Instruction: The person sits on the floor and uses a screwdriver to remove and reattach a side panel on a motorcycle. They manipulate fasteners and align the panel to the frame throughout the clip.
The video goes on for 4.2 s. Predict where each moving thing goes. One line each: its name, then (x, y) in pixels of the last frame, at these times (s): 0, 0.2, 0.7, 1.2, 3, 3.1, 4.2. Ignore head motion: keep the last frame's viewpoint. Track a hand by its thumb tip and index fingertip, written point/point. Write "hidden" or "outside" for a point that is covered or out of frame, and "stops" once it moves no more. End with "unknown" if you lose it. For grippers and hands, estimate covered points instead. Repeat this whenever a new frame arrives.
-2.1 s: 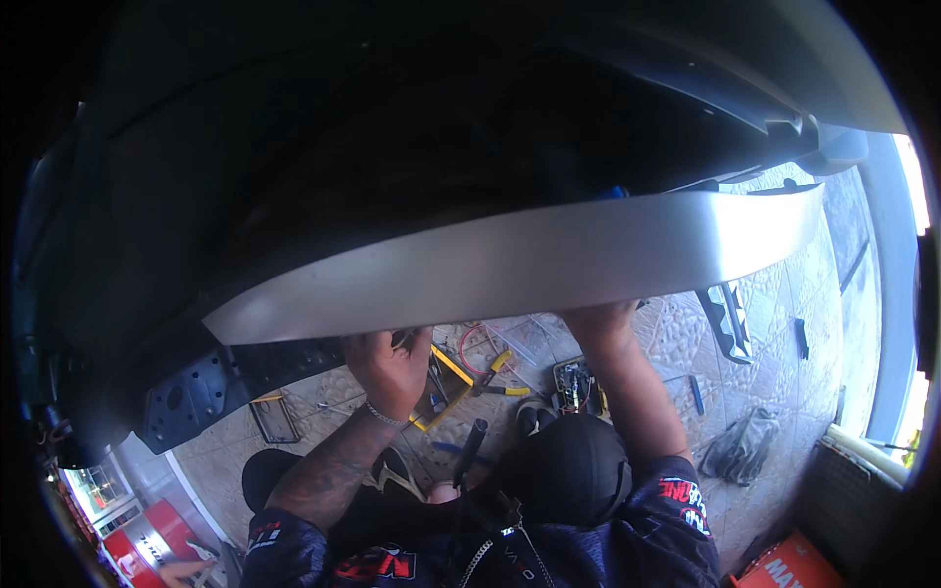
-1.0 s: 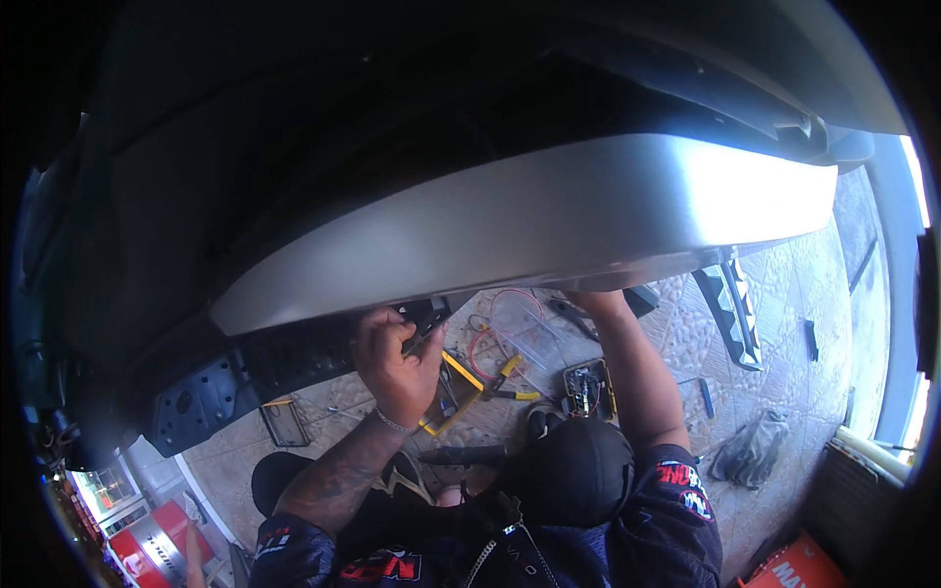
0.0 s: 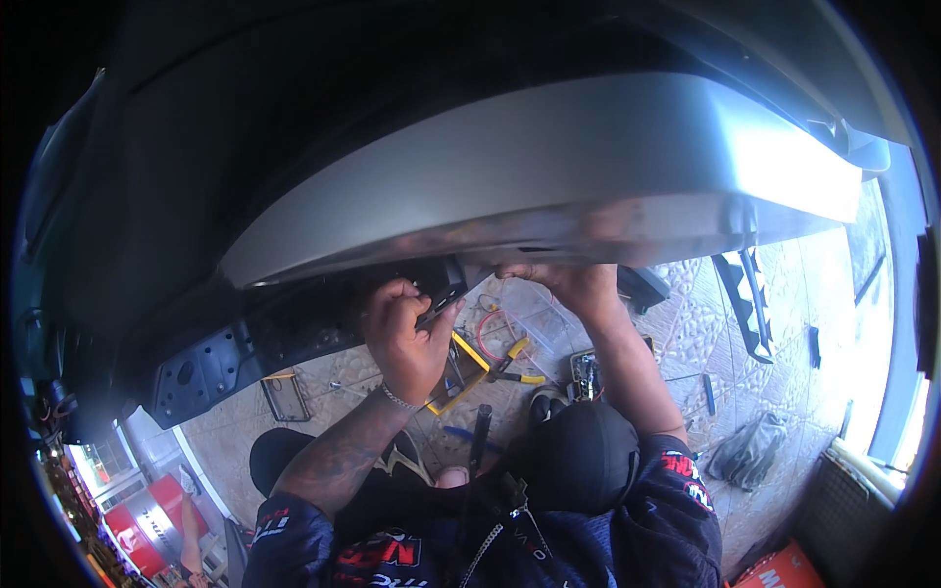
silver motorcycle side panel: (581, 176) (557, 208) (584, 198) (569, 233) (574, 285) (575, 286) (555, 201)
left hand: (454, 306)/(425, 307) (457, 304)/(429, 305) (452, 296)/(421, 306) (453, 300)/(423, 313) (472, 311)/(456, 287) (477, 306)/(461, 282) (504, 266)/(478, 246)
right hand: (501, 274)/(529, 215) (499, 268)/(527, 219) (501, 267)/(519, 230) (514, 262)/(537, 219) (559, 246)/(557, 193) (561, 246)/(559, 193) (544, 264)/(561, 200)

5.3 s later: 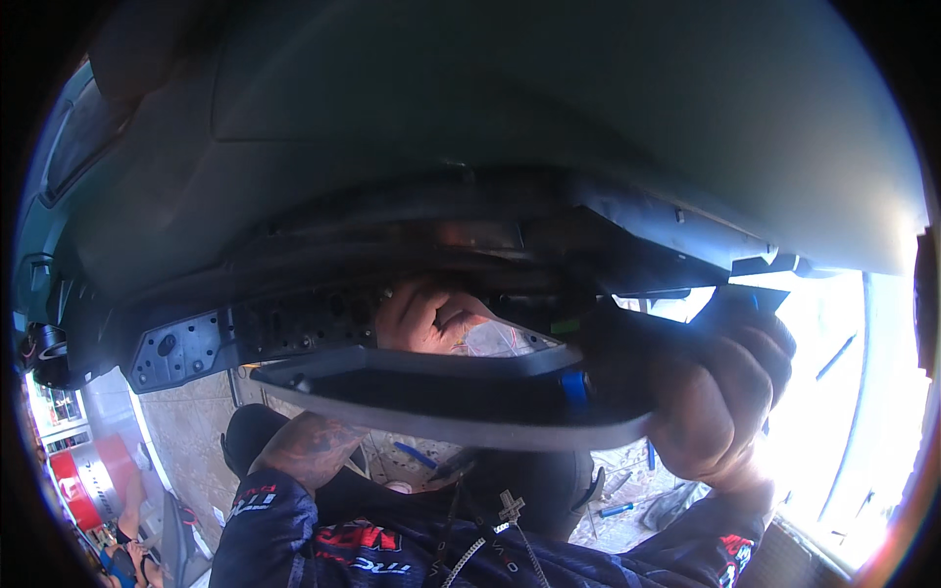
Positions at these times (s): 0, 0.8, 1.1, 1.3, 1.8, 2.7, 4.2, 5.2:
silver motorcycle side panel: (537, 409) (551, 425) (551, 423) (550, 415) (546, 373) (555, 223) (568, 172) (563, 152)
left hand: (480, 310)/(456, 292) (476, 315)/(452, 295) (472, 313)/(452, 295) (470, 312)/(452, 297) (470, 315)/(460, 299) (479, 312)/(455, 284) (467, 298)/(452, 261) (431, 312)/(413, 277)
right hand: (664, 343)/(662, 355) (632, 360)/(662, 383) (626, 353)/(660, 379) (635, 356)/(662, 378) (618, 335)/(666, 337) (493, 319)/(513, 277) (573, 263)/(583, 230) (455, 285)/(512, 241)

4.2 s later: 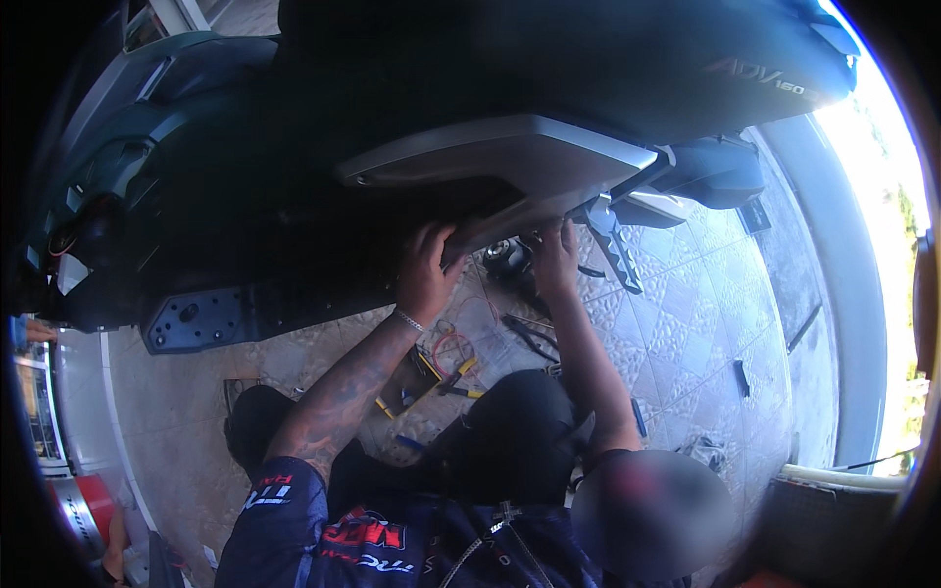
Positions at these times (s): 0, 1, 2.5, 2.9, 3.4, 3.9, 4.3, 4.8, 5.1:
silver motorcycle side panel: (526, 159) (522, 147) (496, 154) (490, 149) (472, 158) (504, 151) (504, 152) (500, 152) (487, 150)
left hand: (463, 258)/(451, 226) (434, 277)/(420, 245) (424, 289)/(410, 255) (424, 291)/(408, 254) (423, 289)/(407, 251) (427, 292)/(412, 251) stops
right hand: (538, 221)/(541, 204) (452, 251)/(490, 221) (576, 73)/(657, 50) (503, 82)/(577, 37) (452, 173)/(458, 120) (507, 174)/(507, 112) (521, 179)/(538, 107) (517, 175)/(560, 109) (485, 169)/(475, 111)

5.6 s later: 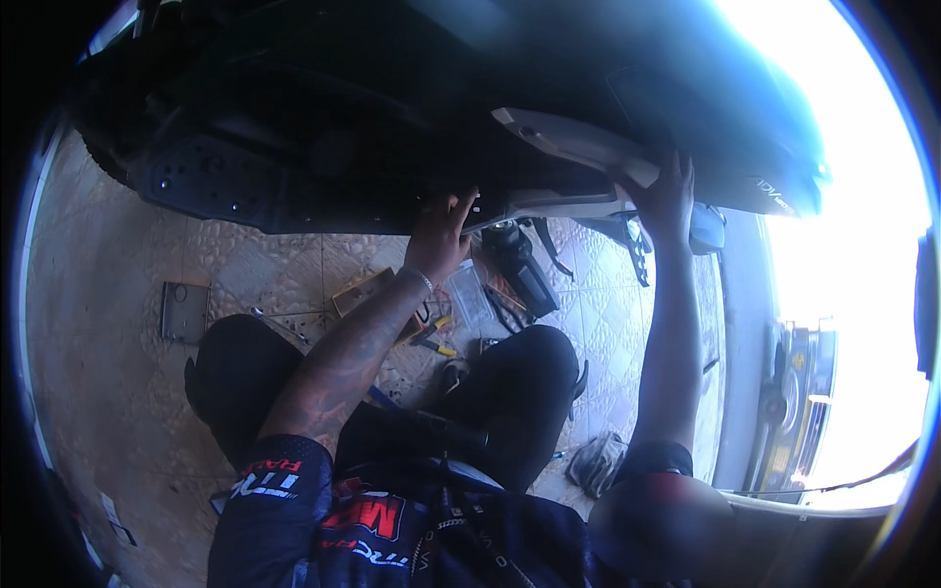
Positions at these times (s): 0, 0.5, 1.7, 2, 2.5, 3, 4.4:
silver motorcycle side panel: (603, 153) (602, 153) (528, 199) (519, 219) (515, 199) (571, 189) (605, 155)
left hand: (466, 237)/(474, 187) (466, 235)/(476, 186) (453, 252)/(453, 225) (462, 257)/(462, 217) (456, 257)/(458, 222) (466, 251)/(474, 205) (500, 196)/(493, 139)
right hand: (616, 172)/(655, 141) (670, 149)/(692, 135) (541, 151)/(569, 145) (562, 152)/(576, 146) (566, 135)/(578, 131) (631, 171)/(654, 162) (671, 172)/(672, 191)

